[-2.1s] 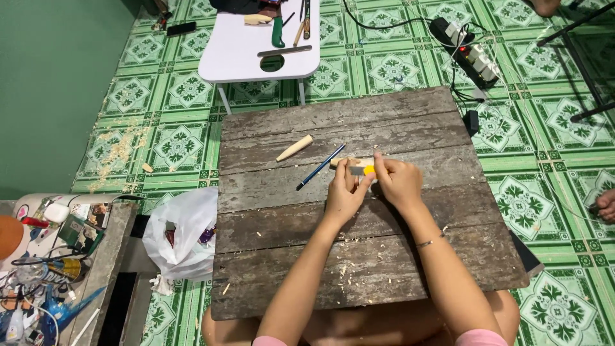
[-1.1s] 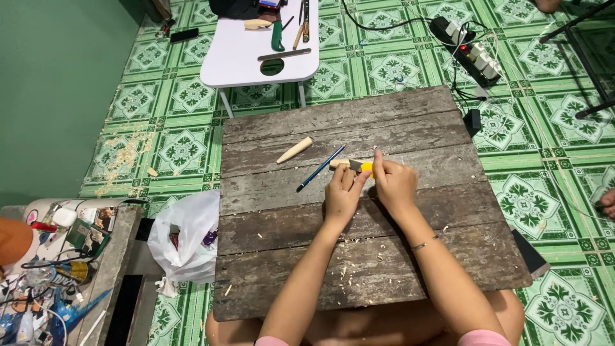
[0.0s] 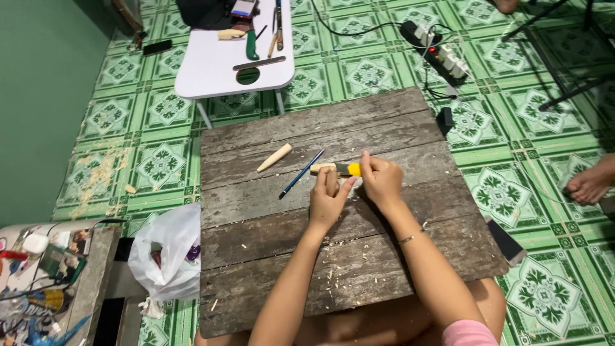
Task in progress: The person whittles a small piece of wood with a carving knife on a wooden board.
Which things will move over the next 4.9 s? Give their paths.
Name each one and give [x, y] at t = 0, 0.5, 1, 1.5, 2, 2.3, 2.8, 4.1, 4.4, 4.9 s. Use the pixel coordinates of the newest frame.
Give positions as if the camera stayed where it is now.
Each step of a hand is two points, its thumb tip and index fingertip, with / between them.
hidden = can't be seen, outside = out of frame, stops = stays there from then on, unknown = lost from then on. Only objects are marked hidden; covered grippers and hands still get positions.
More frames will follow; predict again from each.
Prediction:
yellow utility knife: [356, 169] [348, 176] [348, 173] [346, 178] [351, 183] [350, 185] [350, 181] stops
left hand: [354, 180]/[339, 179] [351, 176]/[340, 167] [350, 178]/[340, 174] [355, 177]/[338, 166] [349, 179]/[333, 156] [347, 177]/[332, 157] [347, 174]/[337, 152] [343, 174]/[332, 151] stops
right hand: [364, 153]/[366, 175] [355, 159]/[361, 178] [359, 158]/[362, 178] [354, 165]/[356, 176] [351, 168]/[360, 182] [350, 170]/[357, 184] [351, 167]/[358, 181] [344, 168]/[351, 170] [344, 167]/[357, 177] [349, 162]/[362, 177]

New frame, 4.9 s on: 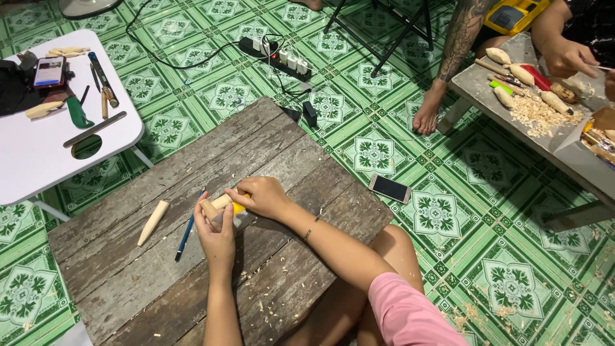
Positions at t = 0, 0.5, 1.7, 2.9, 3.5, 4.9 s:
left hand: [226, 204]/[202, 191] [231, 208]/[202, 193] [231, 207]/[206, 194] [238, 209]/[208, 187] stops

